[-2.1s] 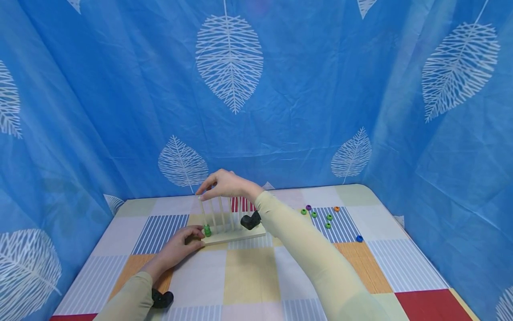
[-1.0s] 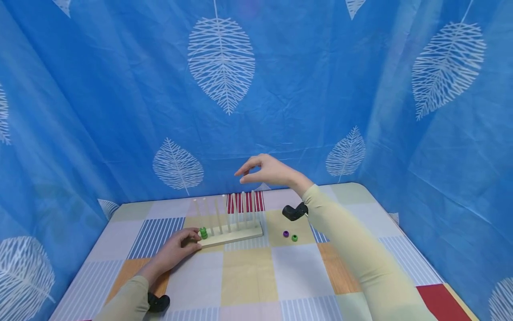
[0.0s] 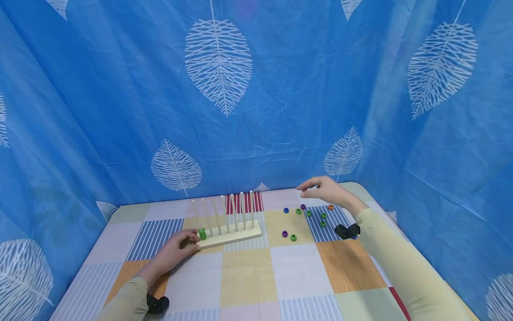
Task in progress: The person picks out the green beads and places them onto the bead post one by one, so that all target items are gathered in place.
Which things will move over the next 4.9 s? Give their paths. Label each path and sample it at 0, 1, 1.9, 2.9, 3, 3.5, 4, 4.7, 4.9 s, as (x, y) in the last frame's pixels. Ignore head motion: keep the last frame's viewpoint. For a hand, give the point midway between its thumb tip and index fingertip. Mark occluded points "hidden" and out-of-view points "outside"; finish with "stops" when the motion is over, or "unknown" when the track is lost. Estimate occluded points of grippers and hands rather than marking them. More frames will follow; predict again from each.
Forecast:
green bead: (323, 216) (323, 216) (324, 215) (321, 203) (317, 198) (289, 185) (257, 183) (211, 188) (202, 192)
right hand: (302, 193) (325, 213) (325, 216) (323, 204) (319, 200) (292, 187) (258, 185) (211, 190) (203, 194)

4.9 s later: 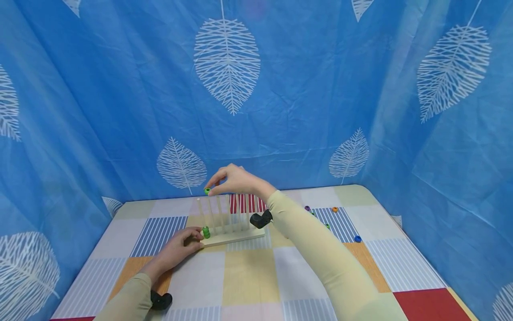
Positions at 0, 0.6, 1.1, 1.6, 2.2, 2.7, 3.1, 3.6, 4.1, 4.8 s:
green bead: (208, 191) (197, 197) (205, 226) stops
green bead: (327, 226) (327, 226) (327, 226) (327, 226) (327, 226) (327, 226) (326, 224) (326, 225) (313, 202) (262, 184)
right hand: (208, 193) (198, 198) (208, 192) (264, 191) (323, 220) (330, 226) (329, 226) (329, 227) (315, 204) (263, 186)

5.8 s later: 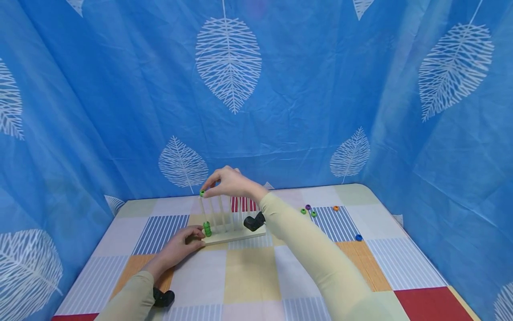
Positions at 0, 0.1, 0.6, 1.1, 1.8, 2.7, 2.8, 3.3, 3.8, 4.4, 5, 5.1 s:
green bead: (202, 193) (200, 194) (200, 202) (206, 222) stops
green bead: (298, 237) (298, 237) (298, 237) (298, 237) (298, 237) (299, 237) (299, 237) (298, 237) (294, 216) (256, 182) (209, 189) (206, 192)
right hand: (203, 195) (202, 195) (201, 197) (229, 185) (291, 219) (301, 238) (300, 238) (300, 238) (295, 218) (256, 184) (210, 192) (206, 194)

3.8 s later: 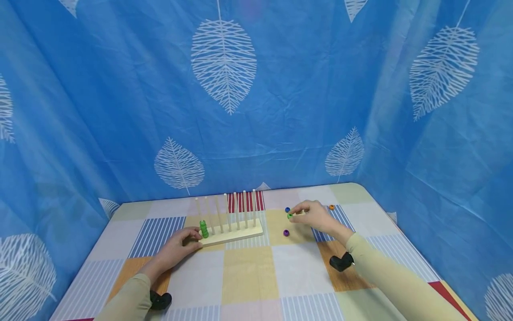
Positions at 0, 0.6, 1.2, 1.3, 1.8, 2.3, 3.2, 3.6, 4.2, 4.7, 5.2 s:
green bead: (290, 216) (252, 182) (205, 189) (203, 192) (195, 195) (202, 219) stops
green bead: (310, 213) (310, 213) (310, 213) (310, 213) (310, 213) (310, 213) (310, 213) (310, 212) (310, 211) (310, 212) (308, 199)
right hand: (291, 217) (253, 184) (206, 193) (203, 194) (196, 197) (202, 194) (298, 194) (311, 208) (314, 212) (314, 213) (312, 200)

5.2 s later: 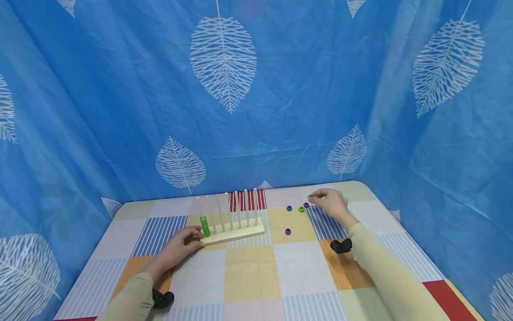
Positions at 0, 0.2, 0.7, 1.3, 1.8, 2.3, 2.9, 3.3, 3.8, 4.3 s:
green bead: (309, 198) (304, 184) (261, 168) (204, 191) (197, 195) (202, 215) stops
right hand: (313, 199) (307, 186) (262, 171) (204, 194) (197, 197) (202, 193) (263, 177) (294, 194) (302, 207) (304, 210)

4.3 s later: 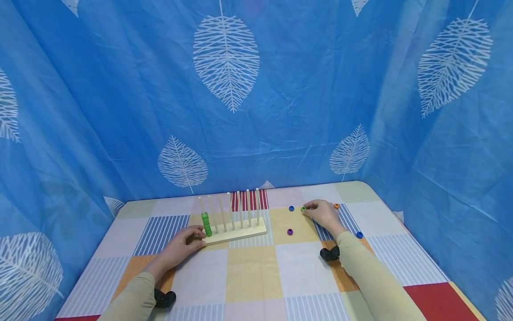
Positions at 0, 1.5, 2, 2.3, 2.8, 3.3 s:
green bead: (303, 210) (250, 171) (211, 186) (202, 191) (198, 195) (202, 210)
right hand: (306, 210) (252, 174) (212, 189) (203, 194) (199, 197) (214, 192)

